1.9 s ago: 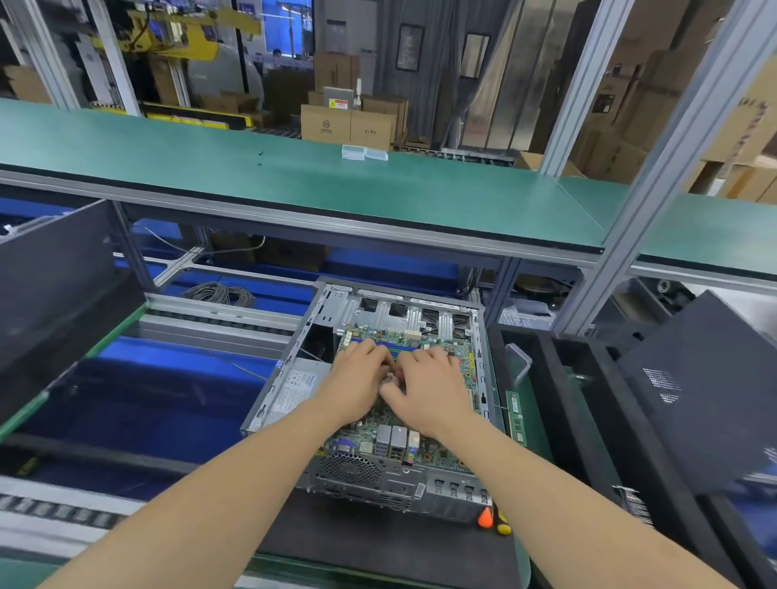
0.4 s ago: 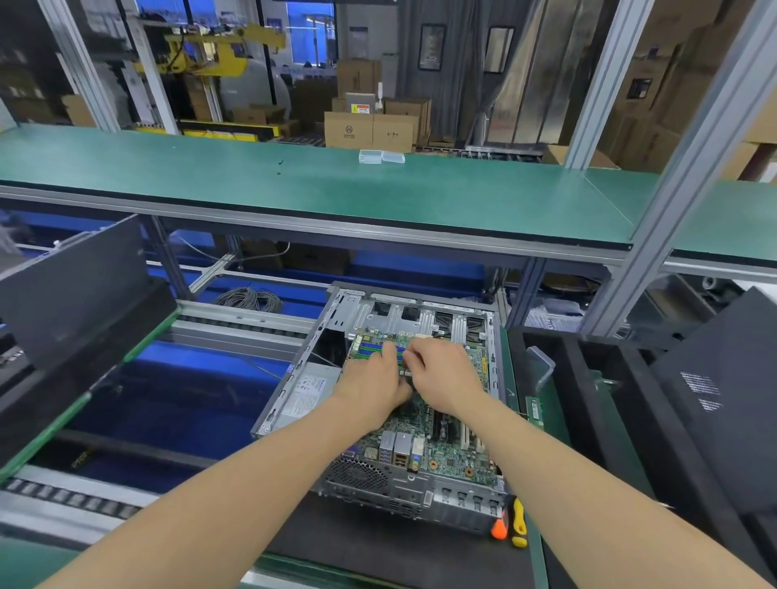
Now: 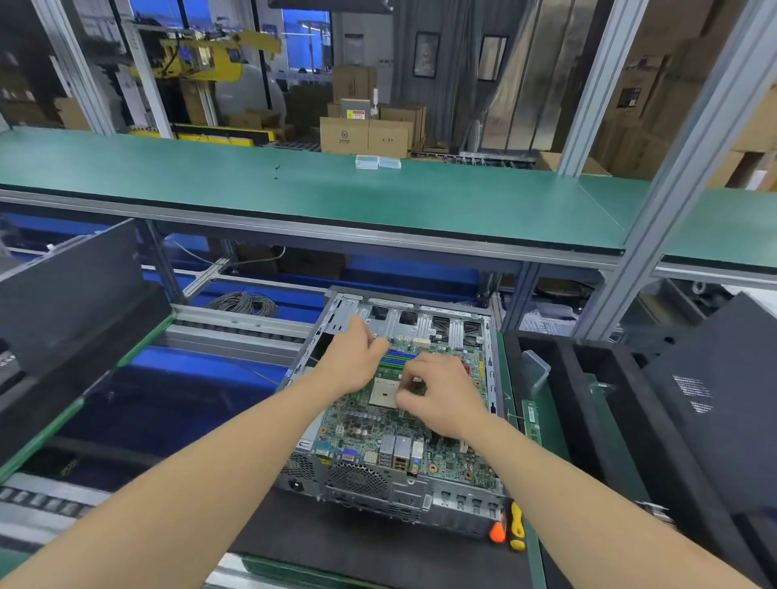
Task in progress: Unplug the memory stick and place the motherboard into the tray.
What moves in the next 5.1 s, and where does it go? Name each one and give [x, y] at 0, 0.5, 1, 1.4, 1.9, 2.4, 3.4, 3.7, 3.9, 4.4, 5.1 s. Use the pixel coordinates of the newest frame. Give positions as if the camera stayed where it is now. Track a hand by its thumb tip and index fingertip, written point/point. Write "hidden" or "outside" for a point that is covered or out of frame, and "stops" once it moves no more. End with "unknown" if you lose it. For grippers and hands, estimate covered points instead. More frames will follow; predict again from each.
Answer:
green motherboard: [404, 410] [404, 410] [404, 410] [404, 410] [404, 410] [404, 410] [404, 410] [407, 408] [413, 398] [437, 352] [658, 372]
square CPU chip: hidden hidden [553, 394] [550, 487] [540, 487] hidden hidden [542, 487] stops
left hand: [380, 338]/[368, 344] [405, 329]/[396, 338] [543, 376]/[544, 381] [534, 442]/[534, 439] [544, 428]/[553, 433] [405, 334]/[425, 328] [382, 381]/[379, 346] [361, 354]/[343, 340] [369, 336]/[353, 323] [390, 298]/[380, 291] [629, 311]/[610, 298]
right hand: [398, 392]/[405, 394] [405, 377]/[413, 347] [558, 415]/[553, 384] [569, 509]/[553, 479] [555, 507]/[544, 478] [419, 381]/[420, 358] [390, 404]/[404, 359] [466, 384]/[493, 377] [478, 387]/[505, 386] [499, 349]/[505, 355] [644, 363]/[642, 341]

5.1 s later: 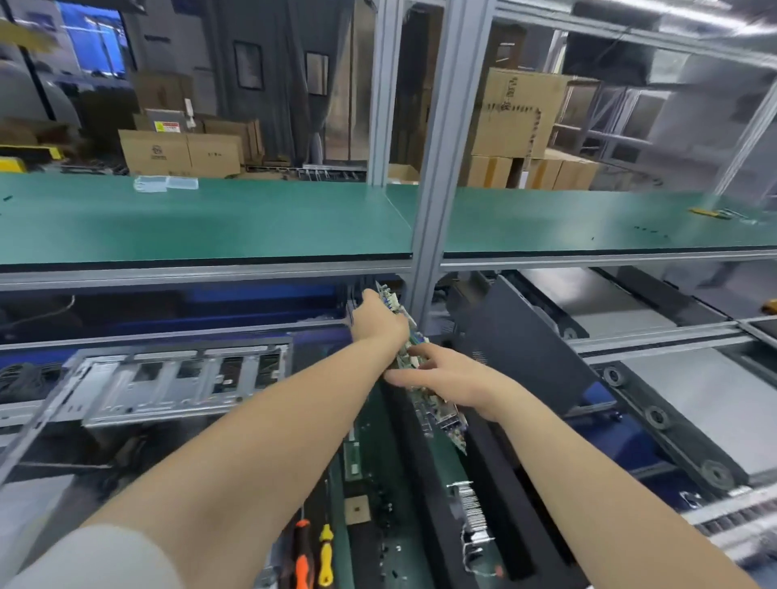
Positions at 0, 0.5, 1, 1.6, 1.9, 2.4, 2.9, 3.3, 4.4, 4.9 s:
green motherboard: [419, 370] [446, 361] [443, 373] [447, 386] [452, 386] [442, 387] [417, 385] [413, 381] [429, 407] [429, 407]
long orange-handled screwdriver: [302, 559] [302, 559] [302, 559] [302, 559] [302, 559] [302, 559] [302, 559] [302, 559] [300, 526] [324, 490]
left hand: [397, 315]/[381, 306] [444, 323]/[421, 307] [439, 342]/[429, 334] [423, 359]/[428, 350] [416, 399]/[413, 379] [430, 431]/[428, 413] [402, 420]/[407, 408] [374, 394]/[376, 397] [352, 500]/[302, 523] [344, 542]/[303, 526]
right hand: [386, 374]/[405, 343] [450, 380]/[439, 335] [444, 386]/[433, 348] [452, 398]/[439, 358] [462, 396]/[444, 359] [446, 403]/[436, 363] [414, 419]/[415, 378] [407, 402]/[421, 375] unknown

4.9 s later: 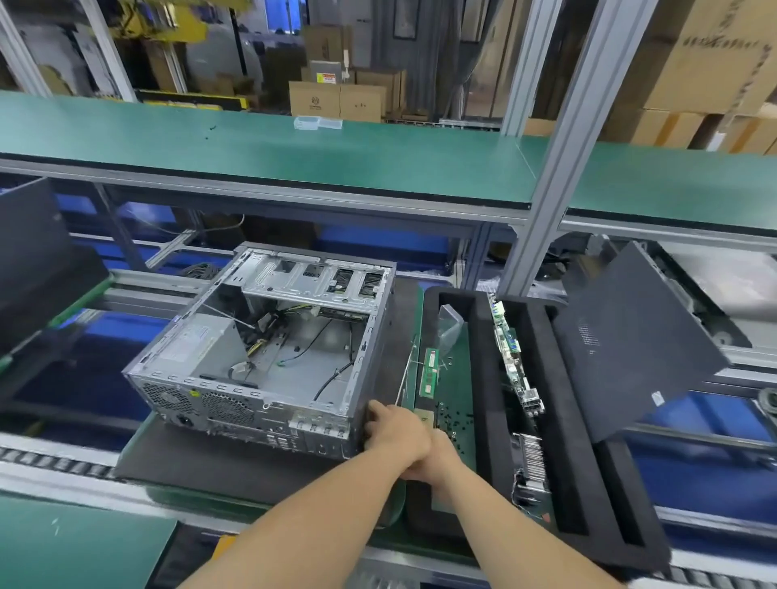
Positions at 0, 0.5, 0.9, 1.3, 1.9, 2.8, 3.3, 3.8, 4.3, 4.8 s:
long orange-handled screwdriver: [399, 395] [425, 362] [365, 367] [224, 495] outside outside outside stops
yellow-handled screwdriver: hidden [402, 427] [379, 370] [249, 535] outside outside outside outside outside hidden
left hand: [408, 436]/[378, 414] [415, 377]/[409, 374] [367, 375]/[369, 380] [215, 521]/[230, 494] outside outside outside [217, 574]/[203, 570] [234, 562]/[215, 561] [232, 558]/[215, 560]
right hand: [400, 447]/[395, 438] [411, 410]/[413, 394] [350, 409]/[359, 392] [202, 548]/[216, 524] outside outside outside [258, 558]/[259, 552] [228, 560]/[263, 549] [238, 554]/[264, 560]

